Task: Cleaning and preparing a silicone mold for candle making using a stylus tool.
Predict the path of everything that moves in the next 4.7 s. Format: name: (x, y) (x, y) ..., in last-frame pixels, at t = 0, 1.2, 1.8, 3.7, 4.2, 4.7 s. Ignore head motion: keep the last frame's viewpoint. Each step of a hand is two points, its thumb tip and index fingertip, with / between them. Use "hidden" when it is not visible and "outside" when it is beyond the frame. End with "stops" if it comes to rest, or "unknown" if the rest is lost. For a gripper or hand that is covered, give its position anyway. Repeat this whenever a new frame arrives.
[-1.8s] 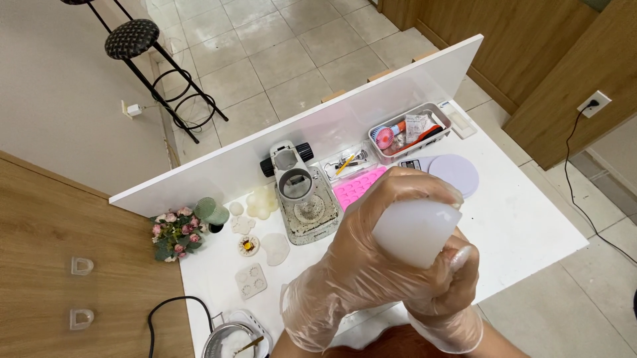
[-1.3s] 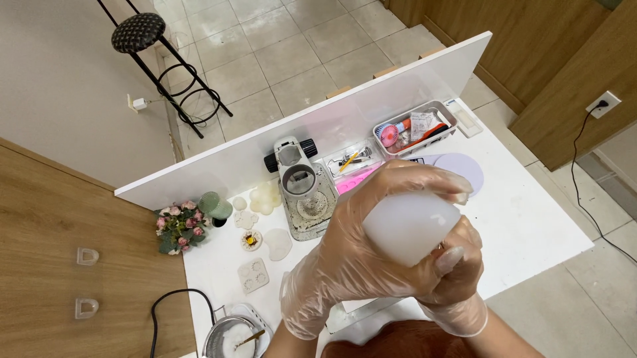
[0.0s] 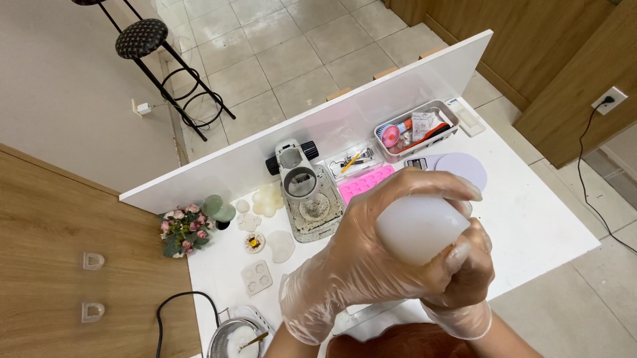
large translucent white silicone mold: (421, 230) (343, 207) (378, 215) (344, 217) (345, 213) (326, 200)
wooden-handled metal stylus: hidden hidden hidden hidden (474, 208) (429, 183)
left hand: (469, 253)/(458, 199) (389, 232)/(355, 170) (425, 232)/(398, 177) (381, 237)/(352, 182) (385, 230)/(354, 175) (380, 253)/(342, 157)
right hand: (396, 254)/(446, 248) (335, 219)/(367, 198) (349, 188)/(370, 170) unknown

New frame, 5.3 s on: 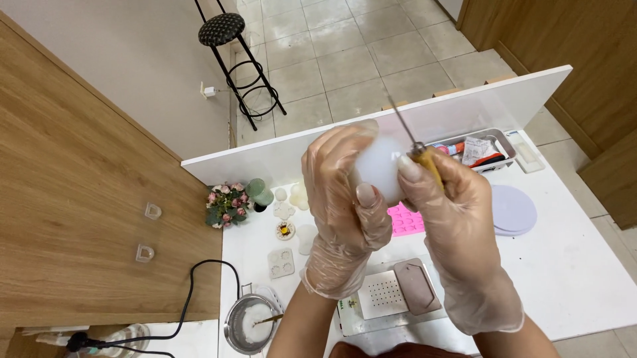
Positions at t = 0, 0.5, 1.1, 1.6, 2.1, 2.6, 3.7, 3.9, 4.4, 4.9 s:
large translucent white silicone mold: (380, 171) (378, 180) (368, 188) (370, 195) (322, 185) (393, 222) (357, 263) (372, 264) (403, 281) (390, 243)
wooden-handled metal stylus: (419, 149) (409, 147) (403, 147) (457, 144) (433, 142) (420, 195) (424, 228) (421, 250) (457, 264) (435, 253)
left hand: (369, 183)/(361, 141) (362, 197)/(364, 152) (335, 205)/(349, 165) (341, 199)/(355, 165) (271, 182)/(290, 161) (350, 223)/(353, 220) (343, 245)/(351, 269) (360, 252)/(369, 269) (392, 270)/(400, 284) (388, 245)/(389, 256)
right hand: (407, 168)/(394, 171) (404, 171)/(393, 179) (395, 175)/(379, 177) (489, 138)/(461, 153) (427, 160)/(419, 149) (410, 223)/(410, 191) (409, 231)/(412, 230) (403, 264)/(409, 256) (453, 261)/(450, 263) (427, 245)/(423, 246)

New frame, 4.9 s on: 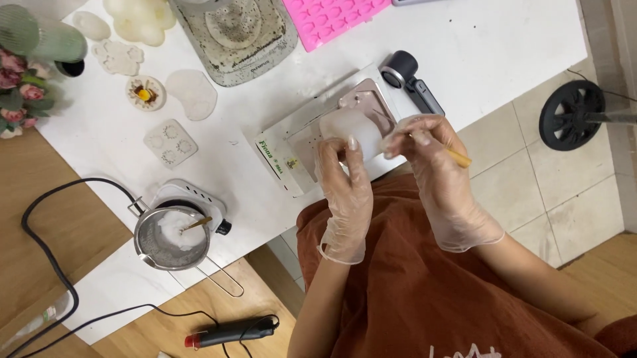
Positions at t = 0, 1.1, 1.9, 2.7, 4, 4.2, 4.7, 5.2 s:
large translucent white silicone mold: (351, 133) (354, 127) (342, 146) (348, 157) (343, 148) (345, 122) (349, 111) (352, 112)
wooden-handled metal stylus: (433, 142) (393, 15) (394, 30) outside (440, 155) (423, 140) (420, 143) (421, 156)
left hand: (353, 143)/(352, 153) (343, 132)/(347, 145) (333, 149)/(338, 160) (342, 160)/(342, 159) (333, 152)/(335, 137) (344, 126)/(342, 138) (359, 120)/(357, 127) (359, 123)/(357, 130)
right hand: (419, 131)/(410, 131) (375, 22)/(390, 15) (375, 43)/(390, 32) (379, 22)/(399, 16) (452, 155)/(423, 154) (465, 141)/(413, 145) (427, 135)/(410, 143) (453, 148)/(416, 164)

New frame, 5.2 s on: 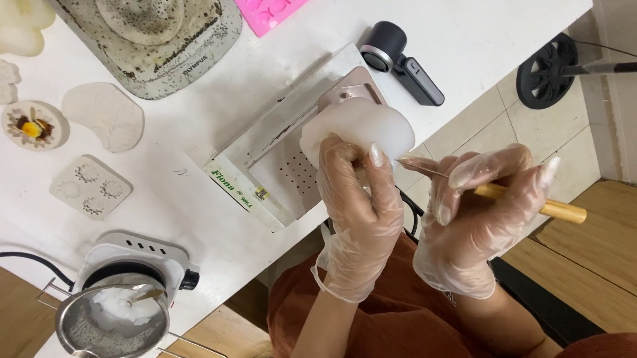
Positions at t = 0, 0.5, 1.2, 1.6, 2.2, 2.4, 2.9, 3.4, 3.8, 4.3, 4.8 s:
large translucent white silicone mold: (358, 132) (361, 130) (357, 131) (353, 144) outside hidden hidden hidden hidden hidden hidden
wooden-handled metal stylus: (484, 187) (486, 179) (496, 164) (493, 120) (610, 153) outside hidden hidden hidden hidden hidden
left hand: (374, 150)/(370, 157) (383, 148)/(374, 158) (382, 151)/(374, 158) (380, 172)/(324, 128) unknown
right hand: (549, 174)/(471, 196) (555, 167)/(473, 184) (544, 132)/(470, 171) (519, 69)/(465, 134) (630, 52)/(628, 162) unknown

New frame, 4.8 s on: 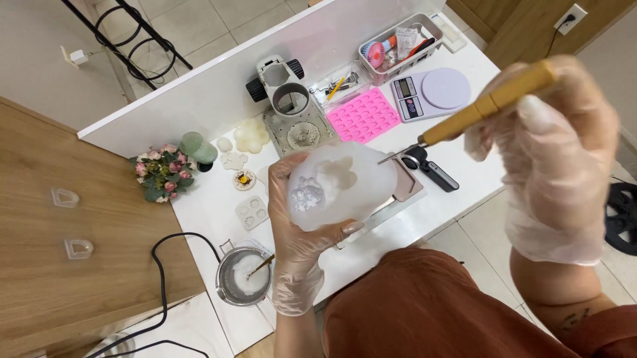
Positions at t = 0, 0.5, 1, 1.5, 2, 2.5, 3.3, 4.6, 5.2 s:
large translucent white silicone mold: (340, 185) (344, 138) (381, 67) (399, 19) (387, 23) (339, 56) (344, 56) (382, 59) (372, 84)
wooden-handled metal stylus: (443, 132) (445, 155) (437, 176) (449, 147) (450, 132) (453, 110) (442, 102) (432, 54) (424, 77)
left hand: (370, 224)/(311, 157) (371, 163)/(284, 93) (367, 75)/(328, 27) (392, 23)/outside (371, 14)/outside (311, 47)/(313, 27) (307, 43)/(323, 21) (346, 59)/(341, 47) (329, 80)/(322, 61)
right hand: (534, 99)/(502, 100) (443, 173)/(450, 156) (434, 176)/(426, 194) (444, 150)/(442, 156) (449, 135)/(453, 131) (458, 123)/(461, 116) (444, 116)/(442, 109) (429, 61)/(424, 74) (424, 86)/(434, 89)

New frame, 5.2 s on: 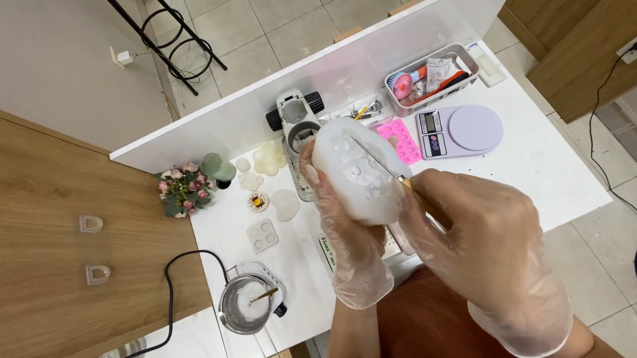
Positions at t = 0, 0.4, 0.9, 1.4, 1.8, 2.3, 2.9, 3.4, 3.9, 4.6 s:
large translucent white silicone mold: (360, 171) (364, 174) (366, 177) (365, 180) (371, 183) (368, 183) (372, 183) (370, 195) (404, 217) (383, 199)
wooden-handled metal stylus: (407, 183) (405, 185) (405, 186) (398, 190) (408, 197) (408, 196) (405, 192) (407, 195) (432, 212) (393, 195)
left hand: (312, 173)/(315, 137) (322, 174)/(315, 145) (329, 180)/(319, 147) (332, 180)/(321, 148) (323, 175)/(323, 148) (321, 173)/(326, 145) (328, 174)/(329, 149) (373, 186)/(330, 162) (430, 227)/(382, 194) (360, 186)/(348, 165)
right hand: (405, 194)/(418, 196) (399, 201)/(428, 207) (400, 199)/(433, 214) (397, 200)/(421, 205) (403, 213)/(428, 213) (404, 209)/(432, 217) (397, 207)/(429, 213) (403, 210)/(421, 191) (417, 218)/(431, 212) (388, 204)/(396, 204)

